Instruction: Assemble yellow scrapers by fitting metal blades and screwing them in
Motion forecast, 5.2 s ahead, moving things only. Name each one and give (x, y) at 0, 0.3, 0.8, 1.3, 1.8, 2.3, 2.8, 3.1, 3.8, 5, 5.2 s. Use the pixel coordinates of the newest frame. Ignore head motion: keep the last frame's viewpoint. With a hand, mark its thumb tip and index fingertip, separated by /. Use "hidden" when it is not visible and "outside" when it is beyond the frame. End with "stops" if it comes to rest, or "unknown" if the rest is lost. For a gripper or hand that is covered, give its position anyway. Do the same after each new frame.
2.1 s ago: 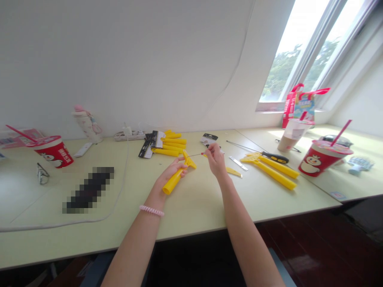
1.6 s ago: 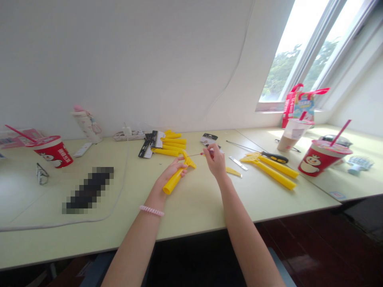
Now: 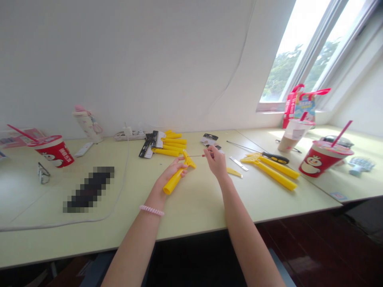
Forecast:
yellow scraper: (177, 175) (177, 175) (178, 175) (177, 175) (176, 171) (177, 171) (178, 168) (175, 159) (190, 160) (215, 177) (214, 177)
black and white card sleeve: (209, 139) (209, 139) (209, 139) (209, 139) (209, 139) (209, 139) (204, 134) (208, 162) (206, 167) (201, 160) (198, 164)
left hand: (189, 166)/(188, 158) (189, 167)/(188, 158) (189, 167)/(187, 157) (189, 167)/(186, 156) (183, 161)/(181, 151) (182, 159)/(178, 151) (178, 155)/(182, 152) (167, 151)/(171, 146) (187, 155)/(187, 156) (196, 160)/(195, 152) (198, 167)/(195, 154)
right hand: (205, 150)/(207, 154) (205, 152)/(206, 154) (205, 152)/(206, 155) (203, 153)/(204, 157) (207, 157)/(204, 157) (208, 151)/(208, 148) (209, 140)/(209, 136) (220, 153)/(217, 139) (215, 160)/(215, 156) (212, 160)/(212, 160) (211, 159)/(210, 158)

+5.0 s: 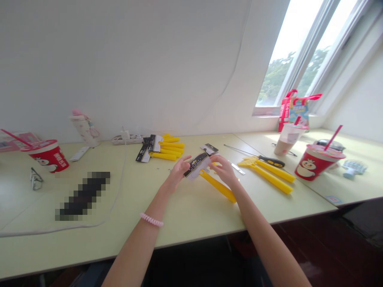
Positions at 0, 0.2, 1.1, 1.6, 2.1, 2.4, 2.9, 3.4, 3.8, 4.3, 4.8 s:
yellow scraper: (212, 181) (211, 181) (170, 148) (164, 140) (164, 137) (164, 135) (167, 136) stops
black and white card sleeve: (197, 165) (194, 168) (152, 148) (149, 142) (150, 137) (151, 135) (158, 135) (159, 132) stops
yellow scraper: (266, 175) (266, 175) (266, 175) (266, 175) (266, 175) (266, 175) (266, 175) (260, 167) (198, 177) (194, 191) (193, 193)
flat metal blade: (238, 169) (238, 169) (238, 169) (238, 169) (238, 169) (238, 169) (238, 169) (238, 169) (238, 169) (233, 166) (214, 151)
left hand: (192, 165)/(192, 156) (195, 171)/(192, 158) (153, 157)/(152, 153) (147, 146)/(148, 144) unknown
right hand: (209, 164)/(209, 164) (208, 163)/(207, 162) (216, 165)/(211, 164) (210, 169)/(206, 171) (207, 172)/(203, 175) (207, 173)/(202, 177) (220, 167)/(216, 169) (255, 167)/(255, 165) (195, 170)/(195, 170) (236, 167)/(235, 167) (215, 152)/(214, 149)

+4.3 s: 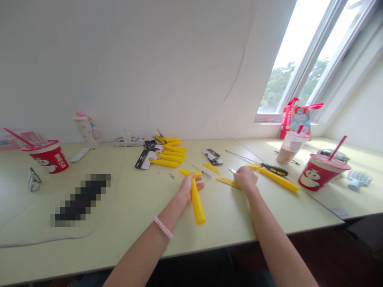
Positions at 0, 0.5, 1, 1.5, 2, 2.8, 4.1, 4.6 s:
flat metal blade: (235, 173) (216, 157) (209, 165) (208, 164) (202, 162) (199, 166) (194, 169) (192, 167)
left hand: (195, 173)/(197, 175) (199, 174)/(201, 176) (202, 177)/(205, 178) (204, 177)/(206, 178) (198, 172)/(205, 174) (197, 169)/(199, 173) (193, 167)/(195, 174) (186, 165)/(186, 168)
right hand: (238, 174)/(237, 174) (218, 158)/(217, 155) (214, 159)/(215, 160) (214, 160)/(215, 161) (211, 161)/(211, 160) (205, 167)/(204, 164) (199, 170)/(201, 175) (201, 170)/(201, 174)

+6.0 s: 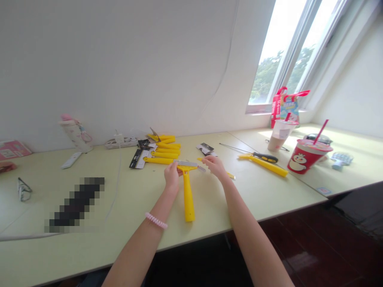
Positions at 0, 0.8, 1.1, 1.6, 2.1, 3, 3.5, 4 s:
yellow plastic clamp plate: (204, 162) (206, 156) (208, 150) (186, 164) stops
left hand: (178, 163)/(180, 164) (179, 163)/(181, 165) (179, 163)/(181, 165) (178, 164)/(181, 164) (182, 160)/(182, 164) (177, 159)/(181, 164) (180, 158)/(183, 162) (189, 163)/(191, 166)
right hand: (204, 160)/(202, 162) (208, 157)/(208, 152) (206, 151)/(207, 151) (190, 161)/(191, 163) (187, 166)/(186, 167) (187, 167)/(185, 166) (188, 167)/(185, 163) (189, 165)/(187, 162)

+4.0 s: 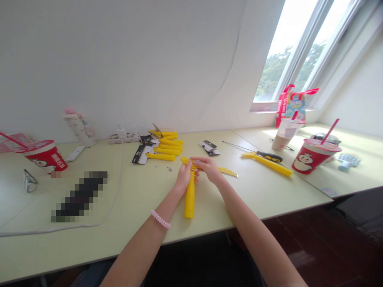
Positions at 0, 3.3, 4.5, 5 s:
yellow plastic clamp plate: (189, 163) (196, 170) hidden hidden
left hand: (192, 160)/(194, 163) (196, 167)/(199, 168) unknown
right hand: (192, 162)/(189, 159) (189, 163)/(190, 165) (184, 161)/(181, 162) (174, 167)/(171, 167)

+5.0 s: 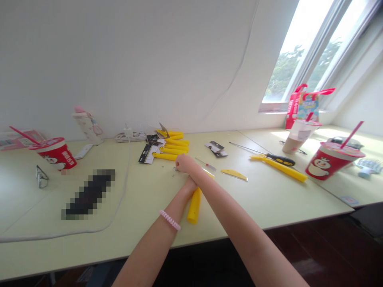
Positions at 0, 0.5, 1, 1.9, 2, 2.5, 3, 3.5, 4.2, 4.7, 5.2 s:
yellow scraper: hidden hidden (196, 195) (195, 192) (195, 193) (196, 192) (197, 193) (196, 191) (175, 167) (180, 171) (184, 176)
flat metal blade: hidden hidden (201, 165) (196, 161) (196, 162) hidden hidden hidden (182, 146) (191, 150) (197, 153)
yellow plastic clamp plate: hidden hidden (200, 168) (196, 166) (196, 166) (201, 165) (201, 165) (201, 163) (180, 148) (190, 152) (196, 156)
right hand: (180, 168)/(177, 168) (180, 169)/(177, 167) (197, 162)/(196, 163) (204, 169)/(206, 165) (204, 170)/(205, 165) (208, 166)/(208, 163) (208, 167)/(208, 162) (209, 156)/(206, 158) (181, 167)/(181, 169) (203, 163)/(204, 167) (203, 160)/(204, 162)

